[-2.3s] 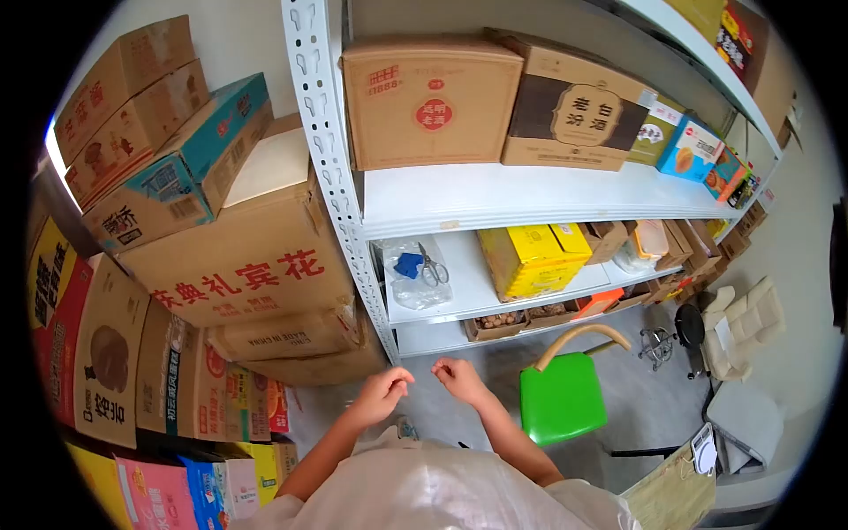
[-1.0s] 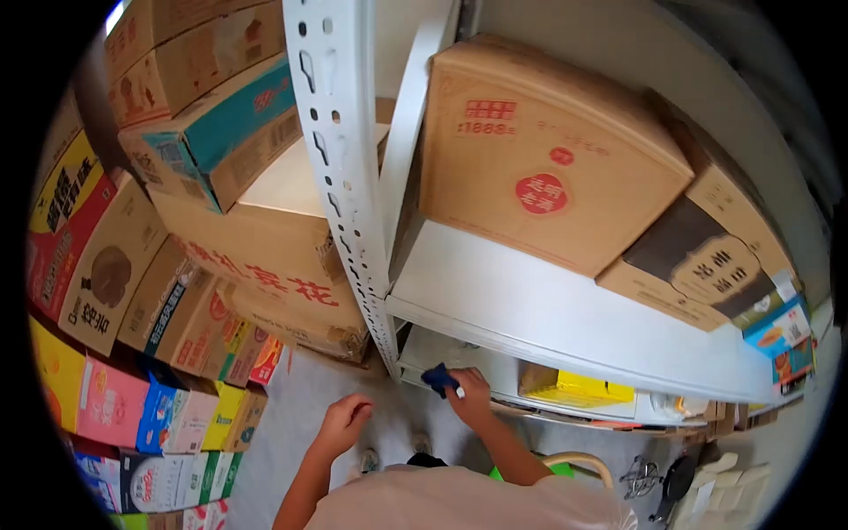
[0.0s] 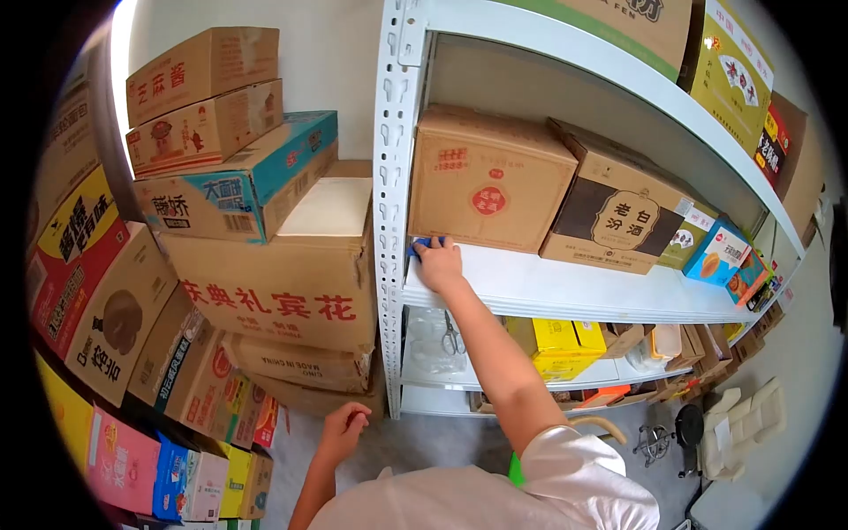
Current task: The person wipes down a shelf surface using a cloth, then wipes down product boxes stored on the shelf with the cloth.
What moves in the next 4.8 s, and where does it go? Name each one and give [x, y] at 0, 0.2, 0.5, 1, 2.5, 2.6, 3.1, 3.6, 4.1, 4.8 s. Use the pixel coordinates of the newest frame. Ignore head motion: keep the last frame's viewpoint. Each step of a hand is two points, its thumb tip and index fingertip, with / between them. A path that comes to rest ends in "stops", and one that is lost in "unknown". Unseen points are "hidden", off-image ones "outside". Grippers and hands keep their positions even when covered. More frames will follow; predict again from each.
blue cloth: [419, 246] [425, 255] [538, 259] [573, 282] [629, 292] [639, 292] [561, 269] [660, 283] [684, 301] [660, 291]
left hand: [362, 416]/[367, 414] [384, 414]/[388, 412] [440, 405]/[445, 404] [449, 406]/[454, 404] [499, 395]/[502, 392] [498, 373]/[503, 365] [508, 321]/[512, 296] [519, 308]/[512, 303] [511, 307]/[509, 303] [512, 311]/[510, 300]
right hand: [425, 260]/[419, 247] [425, 269]/[413, 261] [519, 276]/[516, 264] [549, 296]/[551, 276] [597, 305]/[595, 290] [610, 304]/[608, 291] [530, 286]/[523, 273] [636, 290]/[635, 279] [673, 305]/[674, 297] [636, 302]/[633, 293]

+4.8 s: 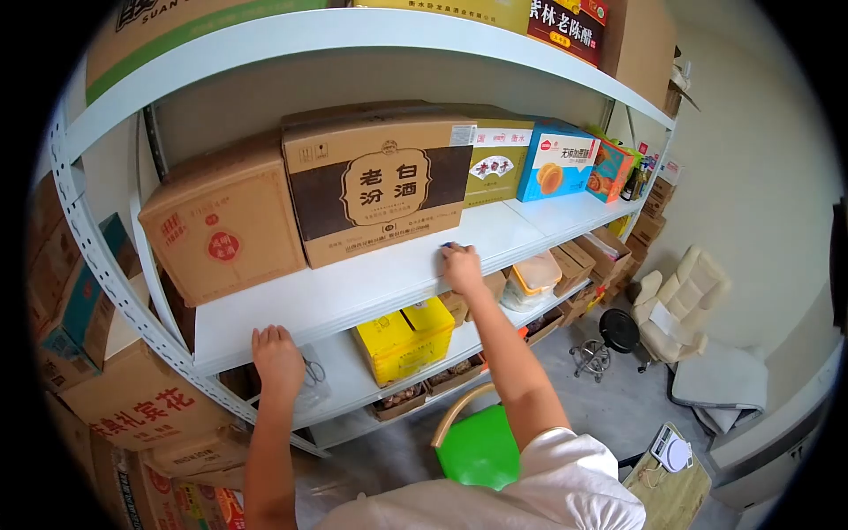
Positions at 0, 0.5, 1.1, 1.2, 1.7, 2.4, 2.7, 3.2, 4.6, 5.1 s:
blue cloth: [450, 248] [332, 305] [436, 271] [455, 262] [440, 267] [334, 306] [337, 305] [337, 306] [339, 308] [377, 286]
left hand: [286, 345]/[282, 334] [287, 348]/[282, 334] [283, 349]/[277, 330] [284, 351]/[277, 330] [290, 356]/[282, 330] [297, 361]/[286, 327] [304, 359]/[290, 326] [305, 359]/[289, 325] [302, 362]/[285, 326] [300, 365]/[282, 328]
right hand: [449, 264]/[443, 255] [344, 316]/[326, 302] [447, 283]/[433, 268] [465, 275]/[455, 259] [424, 283]/[428, 272] [318, 338]/[321, 309] [312, 347]/[320, 308] [315, 334]/[320, 307] [316, 330]/[321, 313] [375, 309]/[368, 294]

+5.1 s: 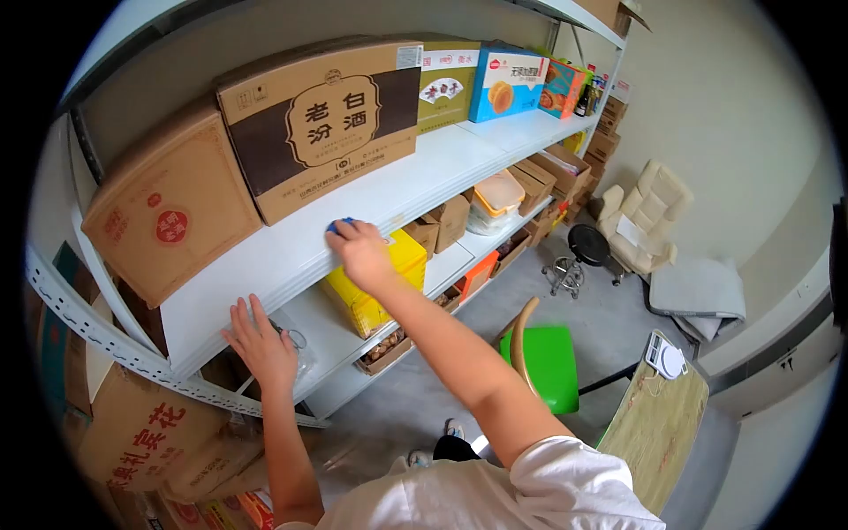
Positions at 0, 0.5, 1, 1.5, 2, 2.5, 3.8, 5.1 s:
blue cloth: [342, 225] [450, 164] [497, 142] [513, 262] [511, 295] [471, 284] [520, 301] [660, 327]
green chair with wooden backrest: [543, 367] [543, 367] [543, 367] [543, 367] [556, 345] [564, 327] [589, 408] [584, 435]
left hand: [277, 333]/[250, 296] [320, 300]/[286, 271] [422, 243]/[409, 208] [468, 260]/[466, 231] [479, 298]/[483, 274] [478, 300]/[473, 297] [516, 305]/[514, 308] [658, 328]/[655, 330]
right hand: [344, 250]/[333, 236] [455, 177]/[444, 169] [502, 153]/[493, 142] [515, 263]/[517, 262] [512, 304]/[515, 294] [474, 288]/[472, 282] [556, 393]/[565, 399] [656, 379]/[655, 379]

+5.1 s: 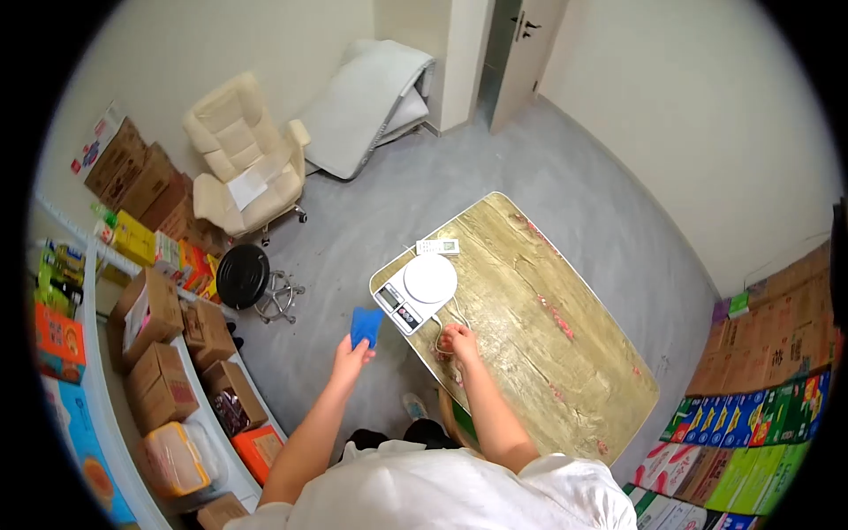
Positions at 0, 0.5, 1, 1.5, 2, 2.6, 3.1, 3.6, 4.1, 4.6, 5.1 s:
blue cloth: [366, 326] [412, 261] [412, 269] [421, 327] [442, 466] outside outside outside outside outside outside
white kitchen scale with cord: [419, 289] [424, 289] [416, 289] [402, 378] outside outside outside outside outside outside outside
left hand: [366, 339]/[369, 336] [406, 269]/[408, 266] [404, 276]/[406, 280] [404, 328]/[413, 334] [389, 528]/outside outside outside outside outside outside outside
right hand: [445, 328]/[444, 327] [440, 307]/[463, 307] [422, 288]/[430, 309] [393, 391]/[417, 394] outside outside outside outside outside outside outside

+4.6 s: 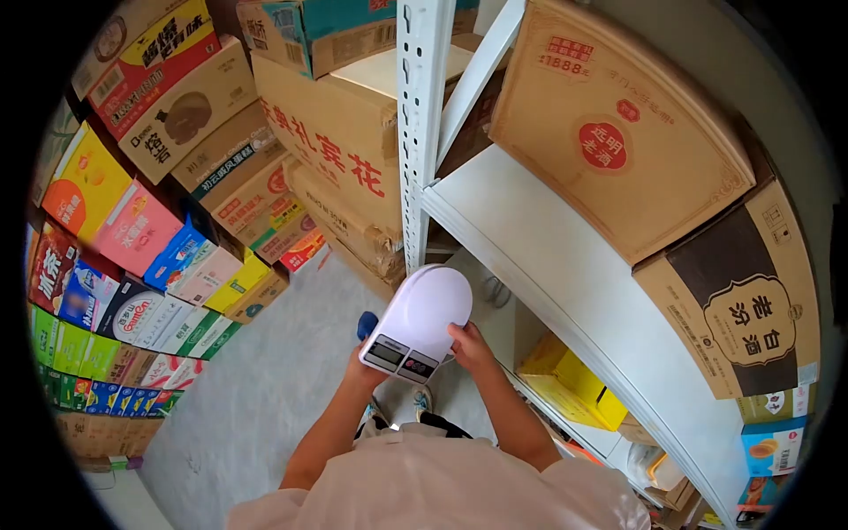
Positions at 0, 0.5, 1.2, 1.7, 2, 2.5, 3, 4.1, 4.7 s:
blue cloth: [367, 325] [359, 297] [409, 302] [354, 309] [344, 332] [346, 340] [392, 334] [523, 321] [446, 311]
white kitchen scale with cord: [419, 322] [455, 328] [437, 313] [456, 280] [465, 277] [468, 280] [469, 273] stops
left hand: [375, 329]/[395, 324] [354, 303]/[370, 306] [401, 320]/[425, 316] [353, 318]/[362, 319] [344, 340]/[352, 340] [347, 350]/[356, 352] [395, 348]/[396, 349] [377, 365]/[376, 361] [362, 364]/[362, 361]
right hand: [445, 326]/[440, 314] [485, 328]/[470, 323] [465, 322]/[441, 315] [492, 279]/[490, 275] [511, 269]/[515, 268] [511, 279]/[515, 277] [409, 342]/[407, 335] [524, 328]/[532, 315] [440, 320]/[442, 311]

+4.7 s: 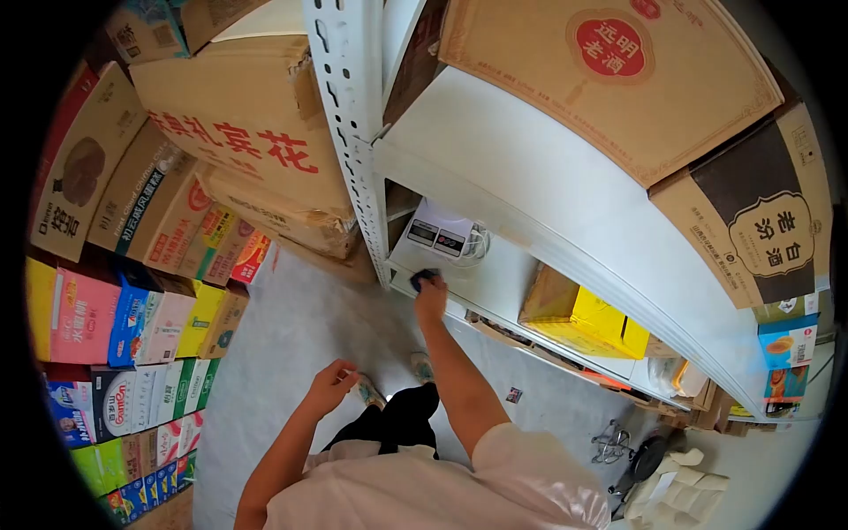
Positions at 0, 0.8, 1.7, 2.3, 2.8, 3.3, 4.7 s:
blue cloth: [424, 278] [561, 233] [436, 84] [420, 144] [591, 237] [440, 87] [426, 144]
left hand: [356, 376]/[355, 371] [377, 366]/[379, 352] [393, 340]/[395, 321] [455, 297]/[457, 291] [444, 296]/[446, 288] [394, 300]/[400, 290] [438, 292]/[447, 285]
right hand: [421, 291]/[419, 279] [586, 245]/[600, 218] [459, 96]/[458, 93] [443, 180]/[419, 140] [585, 275]/[601, 236] [448, 110]/[437, 91] [439, 187]/[429, 139]

